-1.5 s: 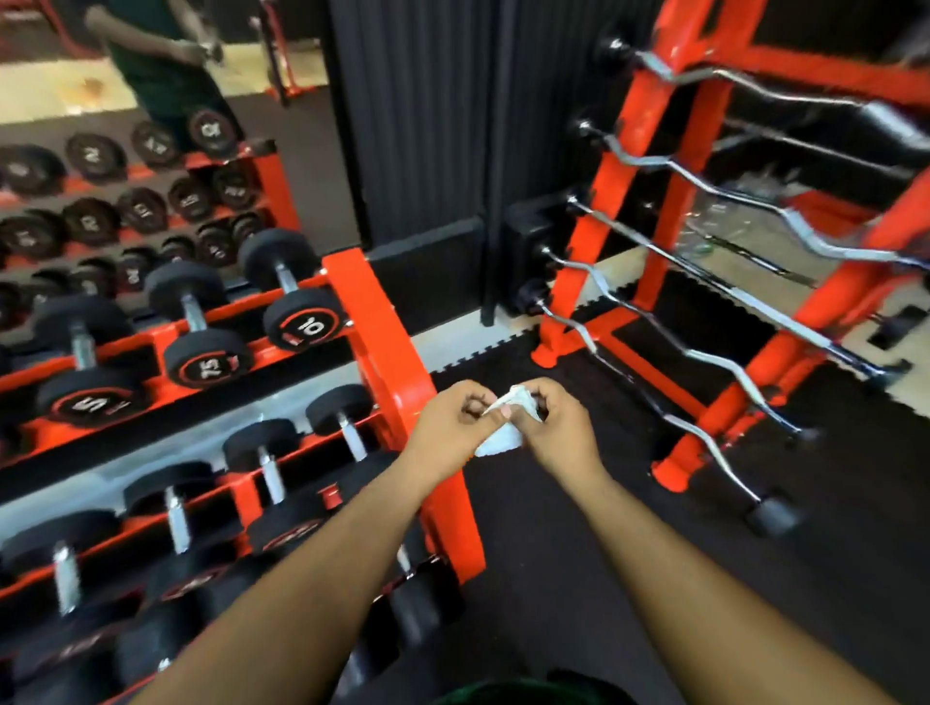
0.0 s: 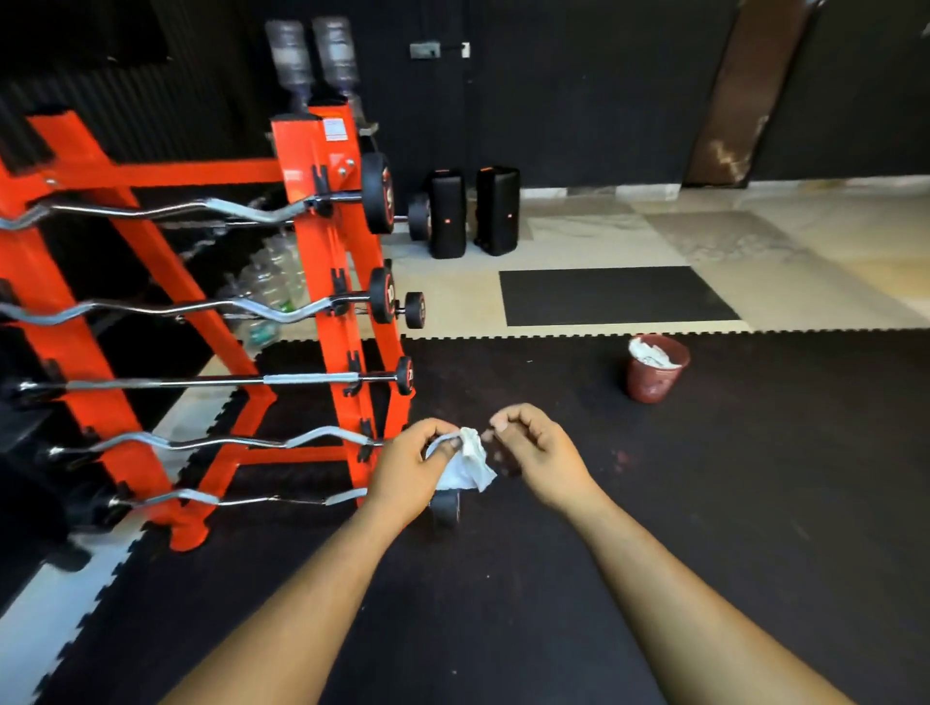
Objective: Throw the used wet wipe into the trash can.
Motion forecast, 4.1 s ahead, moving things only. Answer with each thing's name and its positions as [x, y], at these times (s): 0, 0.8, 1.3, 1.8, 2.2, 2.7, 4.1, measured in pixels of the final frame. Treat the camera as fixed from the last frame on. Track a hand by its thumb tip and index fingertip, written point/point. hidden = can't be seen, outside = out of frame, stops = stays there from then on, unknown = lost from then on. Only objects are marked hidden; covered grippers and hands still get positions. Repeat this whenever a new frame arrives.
white wet wipe: [462, 461] [595, 408] [682, 358] [679, 303] [696, 281] [721, 258] [676, 324]
left hand: [451, 444]/[461, 442] [582, 387]/[587, 392] [670, 324]/[673, 341] [661, 298]/[667, 291] [682, 273]/[689, 266] [717, 256]/[715, 261] [670, 321]/[668, 323]
right hand: [498, 429]/[493, 427] [635, 402]/[632, 387] [706, 361]/[701, 350] [705, 304]/[703, 292] [706, 280]/[708, 284] [731, 257]/[727, 263] [683, 323]/[682, 326]

